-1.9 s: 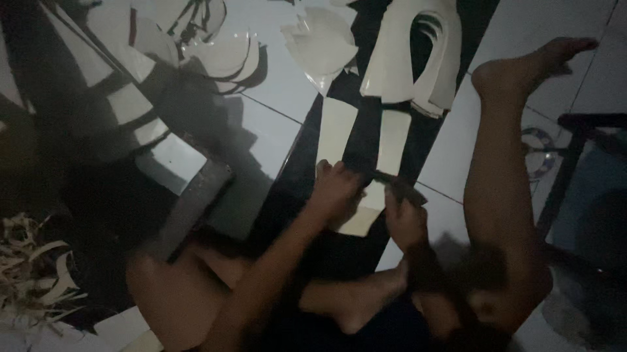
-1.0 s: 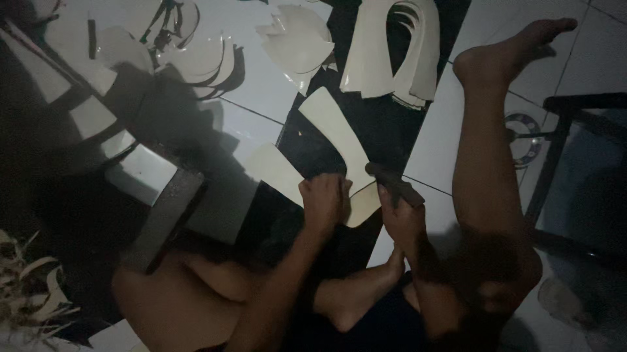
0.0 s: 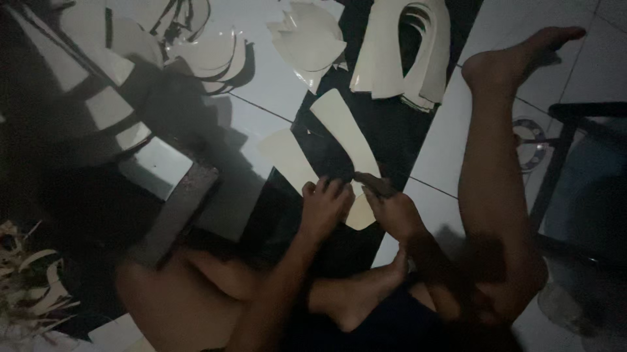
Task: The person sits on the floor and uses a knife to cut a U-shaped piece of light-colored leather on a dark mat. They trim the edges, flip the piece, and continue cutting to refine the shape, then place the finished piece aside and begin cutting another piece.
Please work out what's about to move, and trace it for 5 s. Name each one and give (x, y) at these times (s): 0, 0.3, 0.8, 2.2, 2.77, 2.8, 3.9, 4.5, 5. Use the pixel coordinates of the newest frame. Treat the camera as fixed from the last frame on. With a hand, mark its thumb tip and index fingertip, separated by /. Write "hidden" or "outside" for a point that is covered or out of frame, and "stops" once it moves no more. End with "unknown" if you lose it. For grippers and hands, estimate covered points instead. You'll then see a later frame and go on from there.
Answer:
U-shaped cream leather piece: (360, 191) (358, 193) (358, 195) (366, 176) (372, 176) (371, 175) (381, 157) (378, 158) (382, 154)
dark knife-like hand tool: (375, 185) (372, 190) (373, 188) (365, 195) (368, 201) (366, 199) (388, 178) (381, 185) (385, 186)
left hand: (344, 201)/(349, 185) (343, 196)/(346, 185) (343, 199)/(346, 189) (341, 197)/(337, 186) (335, 199)/(339, 192) (335, 199)/(340, 192) (353, 186)/(359, 179) (351, 187)/(352, 179) (338, 186)/(351, 181)
right hand: (366, 193)/(359, 177) (364, 198)/(360, 181) (366, 198)/(364, 183) (357, 203)/(365, 200) (358, 206)/(356, 188) (357, 206)/(355, 190) (379, 188)/(377, 175) (373, 192)/(374, 180) (373, 191)/(374, 176)

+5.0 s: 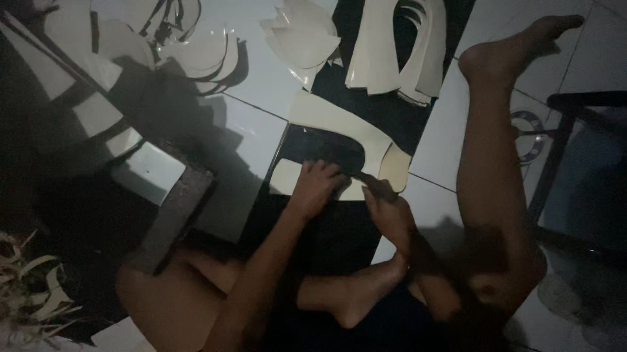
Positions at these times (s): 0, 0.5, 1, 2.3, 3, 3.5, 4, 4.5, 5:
dark knife-like hand tool: (377, 186) (372, 191) (369, 182) (360, 192) (363, 190) (355, 188) (348, 189) (367, 181) (366, 185)
left hand: (332, 187)/(344, 182) (332, 188)/(334, 180) (331, 190)/(337, 184) (329, 189)/(328, 179) (325, 192)/(322, 179) (317, 194)/(314, 179) (320, 191)/(315, 174) (328, 184)/(331, 176) (320, 191)/(330, 185)
right hand: (365, 192)/(366, 176) (361, 196)/(358, 182) (358, 191)/(358, 182) (348, 196)/(348, 182) (347, 192)/(353, 190) (345, 196)/(348, 196) (341, 197)/(343, 191) (354, 188)/(354, 180) (353, 198)/(357, 193)

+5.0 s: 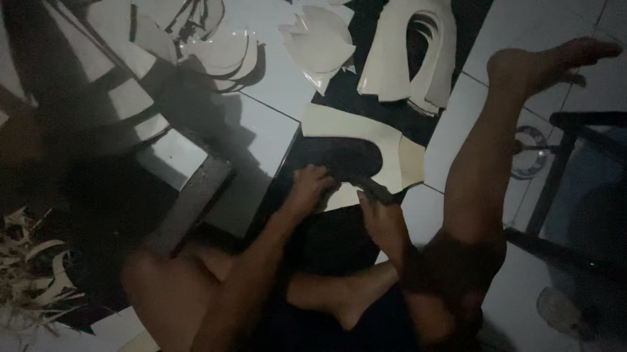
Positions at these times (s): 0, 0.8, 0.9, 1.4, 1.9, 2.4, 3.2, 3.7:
dark knife-like hand tool: (372, 189) (367, 192) (365, 194) (359, 192) (365, 193) (353, 192) (346, 193) (343, 185)
left hand: (326, 194)/(336, 188) (329, 192)/(330, 185) (328, 193)/(329, 187) (328, 192)/(327, 185) (320, 192)/(321, 187) (322, 194)/(318, 182) (315, 192)/(309, 180) (315, 191)/(310, 183)
right hand: (360, 201)/(363, 197) (357, 197)/(357, 186) (359, 198)/(364, 194) (350, 200)/(351, 184) (352, 197)/(349, 182) (345, 197)/(345, 191) (336, 198)/(338, 188) (333, 193)/(336, 191)

